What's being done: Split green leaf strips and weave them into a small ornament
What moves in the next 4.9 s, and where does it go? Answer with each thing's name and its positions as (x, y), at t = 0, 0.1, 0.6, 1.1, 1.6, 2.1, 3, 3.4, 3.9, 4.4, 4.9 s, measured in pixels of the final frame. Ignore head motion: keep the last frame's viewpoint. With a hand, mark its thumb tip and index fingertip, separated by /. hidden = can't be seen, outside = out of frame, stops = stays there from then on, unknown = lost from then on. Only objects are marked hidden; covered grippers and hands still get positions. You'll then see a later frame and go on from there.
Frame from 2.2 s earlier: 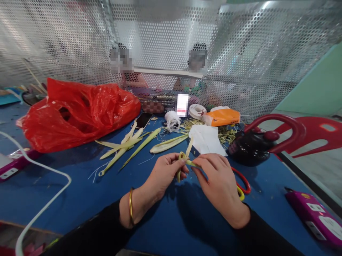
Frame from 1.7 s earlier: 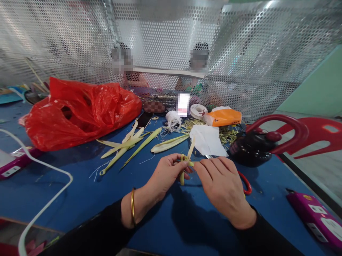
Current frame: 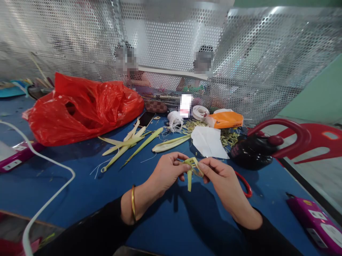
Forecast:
pale green woven leaf-strip ornament: (191, 164) (191, 164) (192, 166) (193, 174) (200, 185) (199, 189) (188, 165) (185, 163) (183, 156) (186, 160) (186, 159)
left hand: (193, 167)/(190, 163) (192, 166)/(190, 163) (193, 168)/(191, 167) (193, 175)/(195, 176) (201, 191)/(204, 190) (205, 196)/(200, 201) (194, 161)/(191, 169) (190, 158)/(190, 165) (188, 153)/(188, 157) (193, 156)/(191, 164) (193, 161)/(191, 164)
right hand: (199, 164)/(199, 171) (198, 165)/(199, 173) (196, 164)/(198, 172) (195, 165)/(195, 170) (203, 159)/(203, 166) (198, 164)/(196, 170) (188, 172)/(189, 181) (195, 169)/(193, 181) (183, 182)/(183, 182) (185, 175)/(190, 187) (185, 178)/(190, 194)

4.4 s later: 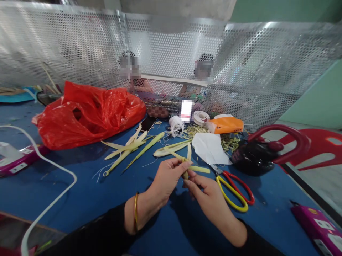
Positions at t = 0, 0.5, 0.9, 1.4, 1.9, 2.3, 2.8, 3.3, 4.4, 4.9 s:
pale green woven leaf-strip ornament: (188, 165) (188, 164) (186, 163) (187, 165) (188, 169) (187, 167) (186, 166) (183, 167) (190, 180) (191, 183)
left hand: (195, 161)/(192, 169) (194, 166)/(192, 168) (193, 163)/(192, 163) (192, 158)/(192, 169) (195, 167)/(191, 168) (192, 165)/(189, 166) (191, 160)/(187, 166) (187, 160)/(185, 171) (194, 176)/(184, 187) (195, 182)/(185, 192)
right hand: (187, 180)/(192, 193) (187, 183)/(192, 200) (183, 192)/(188, 207) (201, 171)/(200, 172) (196, 175)/(200, 187) (196, 176)/(199, 188) (196, 168)/(194, 176) (184, 158)/(186, 165) (186, 165)/(188, 171) (186, 164)/(188, 171)

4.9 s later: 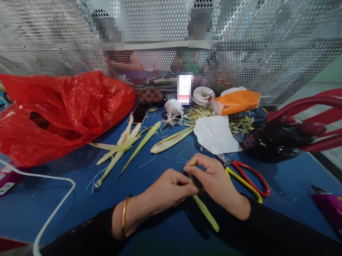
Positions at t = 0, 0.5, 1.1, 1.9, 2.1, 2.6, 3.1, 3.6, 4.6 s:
pale green woven leaf-strip ornament: (194, 188) (182, 160) (180, 162) (182, 162) (181, 157) (182, 160) (182, 162) (187, 171) (185, 170)
left hand: (200, 187)/(189, 200) (186, 161)/(185, 162) (183, 159)/(184, 162) (184, 161)/(183, 167) (182, 156)/(187, 163) (188, 164)/(190, 162) (186, 166)/(185, 159) (190, 167)/(190, 173) (185, 166)/(189, 172)
right hand: (188, 165)/(190, 173) (187, 166)/(191, 174) (188, 168)/(194, 180) (189, 166)/(194, 178) (193, 160)/(193, 161) (187, 181)/(175, 177) (191, 179)/(178, 180) (187, 161)/(189, 166) (190, 156)/(192, 166)

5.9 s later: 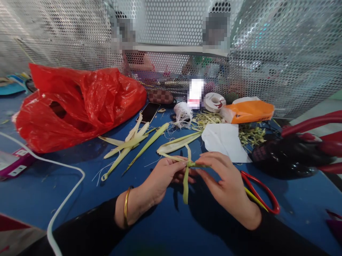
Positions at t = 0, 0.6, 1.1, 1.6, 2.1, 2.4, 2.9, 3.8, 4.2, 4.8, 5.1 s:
pale green woven leaf-strip ornament: (189, 164) (194, 169) (195, 170) (194, 167) (191, 165) (191, 165) (196, 168) (196, 176) (197, 175) (195, 178) (196, 193)
left hand: (190, 162)/(193, 165) (201, 170)/(200, 172) (200, 177)/(202, 177) (201, 172)/(199, 172) (201, 169)/(196, 167) (202, 167)/(194, 169) (196, 175)/(201, 171) (205, 180)/(201, 174) (203, 174)/(198, 173) (199, 176)/(197, 180) (204, 195)/(199, 200)
right hand: (199, 168)/(196, 166) (201, 174)/(195, 175) (202, 170)/(200, 174) (200, 166)/(199, 170) (198, 166)/(201, 179) (199, 167)/(203, 180) (197, 164)/(198, 166) (195, 167)/(195, 169) (198, 164)/(199, 171) (209, 157)/(207, 149) (191, 176)/(190, 180)

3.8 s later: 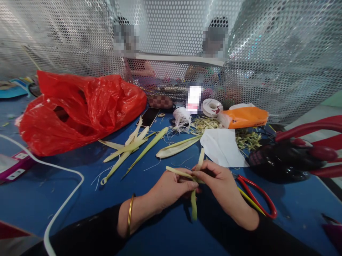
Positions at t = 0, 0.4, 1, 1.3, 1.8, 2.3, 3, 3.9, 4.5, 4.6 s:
pale green woven leaf-strip ornament: (195, 180) (195, 179) (193, 182) (195, 197) (189, 180) (188, 176) (188, 172) (188, 172) (193, 172) (194, 172)
left hand: (203, 184)/(200, 179) (202, 178)/(197, 177) (197, 181)/(196, 184) (202, 199)/(197, 204) (193, 177)/(193, 187) (195, 169)/(195, 181) (191, 167)/(193, 176) (193, 169)/(192, 177) (194, 171)/(197, 174) (195, 172)/(197, 174)
right hand: (194, 171)/(193, 173) (197, 168)/(198, 175) (207, 161)/(206, 154) (190, 180)/(189, 184) (197, 178)/(192, 180) (198, 181)/(187, 178) (198, 186)/(186, 178) (195, 190)/(184, 181) (196, 172)/(195, 177) (196, 171)/(196, 177)

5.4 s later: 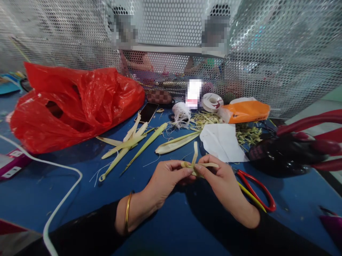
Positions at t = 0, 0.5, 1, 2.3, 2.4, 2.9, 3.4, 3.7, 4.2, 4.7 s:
pale green woven leaf-strip ornament: (192, 167) (190, 165) (186, 163) (191, 168) (191, 168) (192, 170) (191, 170) (191, 168) (190, 165) (189, 166)
left hand: (197, 169)/(195, 169) (190, 166)/(191, 165) (187, 164)/(187, 167) (196, 177)/(197, 176) (196, 180)/(196, 175) (193, 176)/(196, 177) (200, 176)/(196, 178) (198, 174)/(197, 172) (198, 171)/(196, 166) (193, 168)/(193, 167)
right hand: (195, 165)/(199, 171) (195, 162)/(196, 170) (196, 171)/(188, 166) (196, 166)/(200, 173) (197, 166)/(201, 173) (196, 164)/(202, 173) (196, 166)/(201, 175) (195, 166)/(202, 177) (194, 164)/(198, 176) (200, 171)/(196, 169)

